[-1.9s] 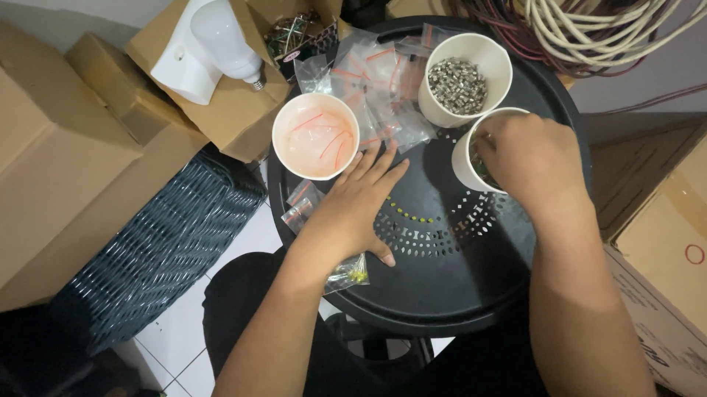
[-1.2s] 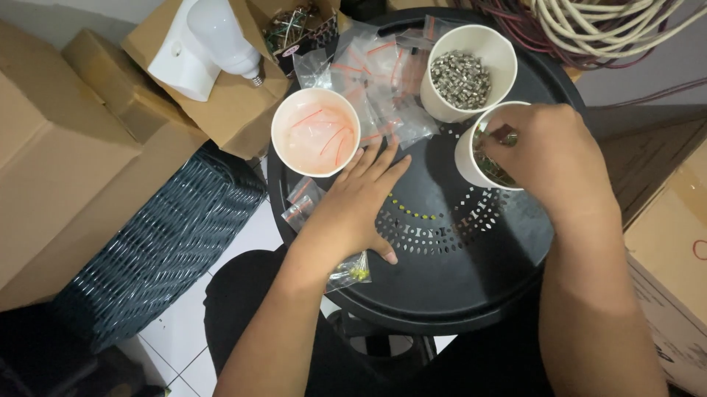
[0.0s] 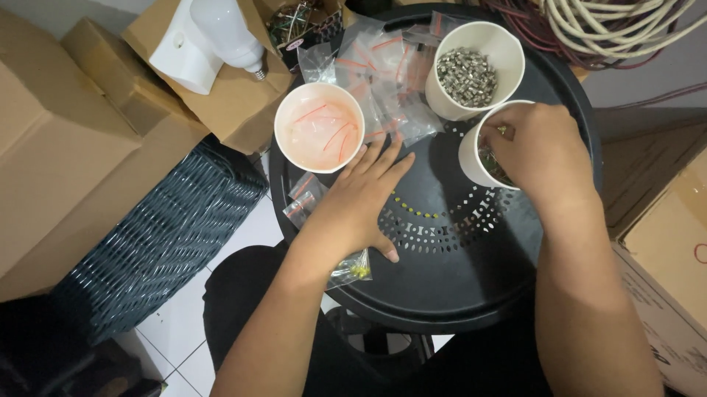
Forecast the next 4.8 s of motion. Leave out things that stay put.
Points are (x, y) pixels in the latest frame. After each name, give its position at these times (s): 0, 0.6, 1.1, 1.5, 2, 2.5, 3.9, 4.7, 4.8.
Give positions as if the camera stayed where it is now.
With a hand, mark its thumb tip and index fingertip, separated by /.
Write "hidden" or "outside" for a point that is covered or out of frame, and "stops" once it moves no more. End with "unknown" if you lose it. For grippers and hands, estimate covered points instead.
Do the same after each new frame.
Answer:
right hand: (497, 134)/(484, 142) (494, 132)/(485, 137) (496, 132)/(488, 141) (491, 135)/(493, 137) (502, 133)/(513, 134) (515, 117)/(524, 117) (508, 153)/(500, 128) (527, 164)/(505, 133) (527, 147)/(504, 133)

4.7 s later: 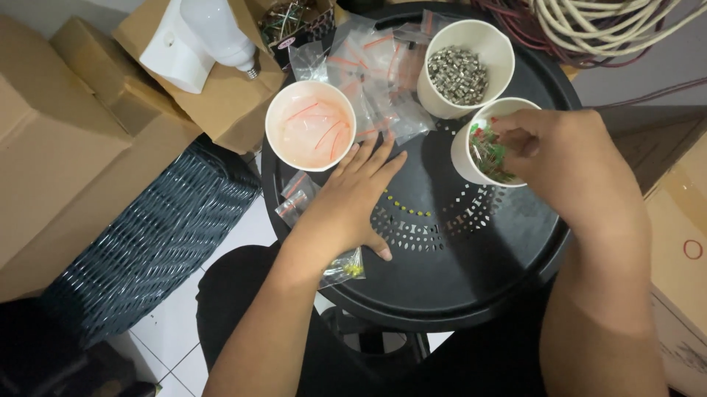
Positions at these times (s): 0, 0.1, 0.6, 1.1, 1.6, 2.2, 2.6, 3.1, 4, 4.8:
yellow LED: hidden (496, 133) (456, 198) (445, 209) (440, 212) stops
right hand: (518, 162)/(496, 131) (517, 144)/(495, 130) (464, 209)/(448, 187) (462, 212)/(447, 203) (450, 218)/(439, 199) (527, 104)/(545, 105) (520, 116)/(528, 119) (489, 126)/(506, 153) (500, 126)/(508, 138) (487, 138)/(482, 134)

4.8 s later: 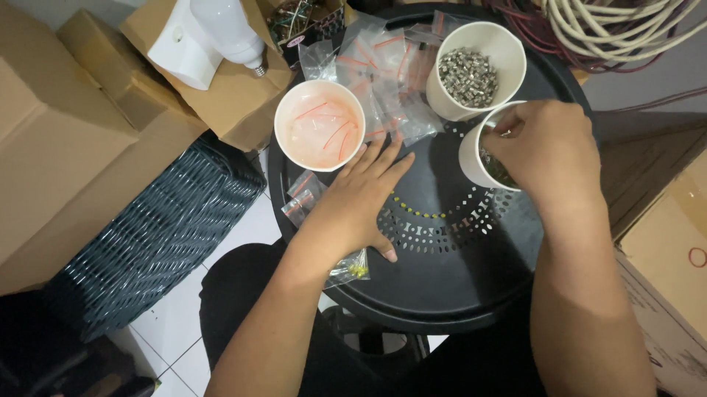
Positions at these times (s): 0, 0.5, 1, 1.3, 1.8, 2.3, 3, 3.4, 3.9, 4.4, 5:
yellow LED: hidden (526, 134) (461, 212) (451, 213) (451, 211) (447, 210) (444, 208) (453, 212) stops
right hand: (497, 140)/(492, 137) (534, 126)/(540, 125) (474, 218)/(463, 222) (465, 214)/(453, 219) (466, 209)/(453, 211) (458, 206)/(445, 214) (455, 207)/(445, 211) (467, 214)/(460, 222) (564, 102)/(556, 101) (508, 165)/(504, 159) (524, 153)/(519, 146)

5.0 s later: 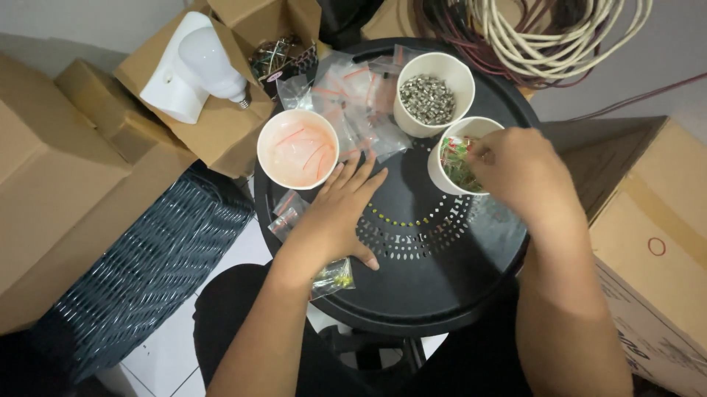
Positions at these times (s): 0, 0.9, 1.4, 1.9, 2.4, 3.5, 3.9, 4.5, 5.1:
small clear zip bag: hidden hidden hidden hidden hidden hidden hidden (386, 154) (404, 161)
yellow LED: hidden hidden (457, 164) (433, 214) stops
left hand: (371, 275)/(383, 173) (370, 276)/(383, 173) (374, 272)/(386, 171) (372, 275)/(384, 173) (371, 275)/(382, 174) (373, 271)/(386, 179) (395, 270)/(387, 178) (391, 262)/(380, 176) (395, 181)/(391, 153)
right hand: (480, 163)/(476, 157) (465, 165)/(463, 160) (465, 172)/(459, 169) (444, 219)/(439, 219) (454, 217)/(445, 223) (455, 157)/(458, 151) (433, 152)/(437, 147) (397, 173)/(397, 153) (424, 167)/(439, 148)

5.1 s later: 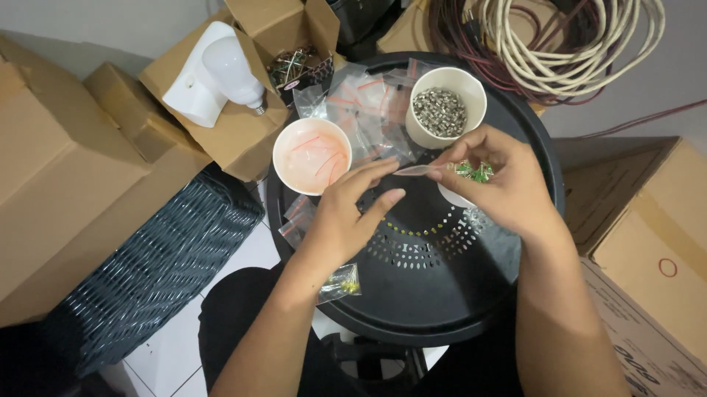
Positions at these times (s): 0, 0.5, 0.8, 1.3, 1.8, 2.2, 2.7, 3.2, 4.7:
small clear zip bag: (413, 171) (411, 181) (405, 180) (400, 182) (401, 187) (406, 187) (402, 192) (394, 189) (389, 185)
left hand: (404, 190)/(401, 163) (397, 181)/(407, 170) (406, 190)/(401, 184) (415, 202)/(394, 198) (409, 197)/(401, 183) (412, 193)/(409, 185) (403, 189)/(403, 180) (410, 204)/(397, 165) (405, 198)/(394, 165)
right hand: (433, 177)/(448, 160) (418, 195)/(417, 163) (419, 192)/(421, 168) (405, 197)/(403, 170) (405, 194)/(402, 183) (413, 192)/(410, 184) (412, 188)/(409, 181) (410, 191)/(410, 178) (427, 165)/(432, 159)

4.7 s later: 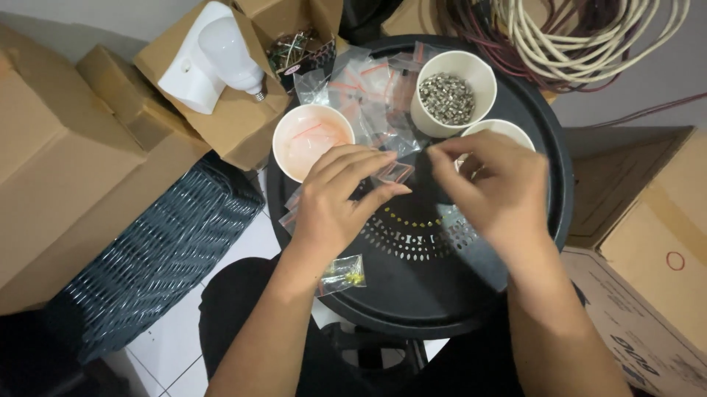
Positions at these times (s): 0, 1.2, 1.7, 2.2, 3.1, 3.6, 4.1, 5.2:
small clear zip bag: (393, 174) (398, 175) (391, 171) (390, 172) (398, 175) (398, 175) (377, 161) (392, 175)
yellow LED: (429, 152) (404, 171) hidden hidden hidden hidden hidden hidden
yellow LED: (386, 211) (386, 211) (386, 208) (394, 203) (417, 168) (403, 170) hidden hidden
yellow LED: (391, 215) (391, 215) (391, 215) (391, 215) (391, 215) (391, 215) (391, 215) (396, 170)
left hand: (411, 188)/(399, 153) (414, 193)/(400, 154) (409, 184)/(396, 146) (408, 184)/(394, 148) (409, 188)/(398, 152) (415, 189)/(399, 150) (383, 176)/(385, 135) (411, 190)/(396, 156)
right hand: (433, 153)/(438, 146) (422, 170)/(417, 163) (389, 210)/(396, 207) (395, 201)/(402, 191) (437, 162)/(445, 151) (420, 166)/(421, 158) (394, 217)/(393, 208) (406, 170)/(407, 167)

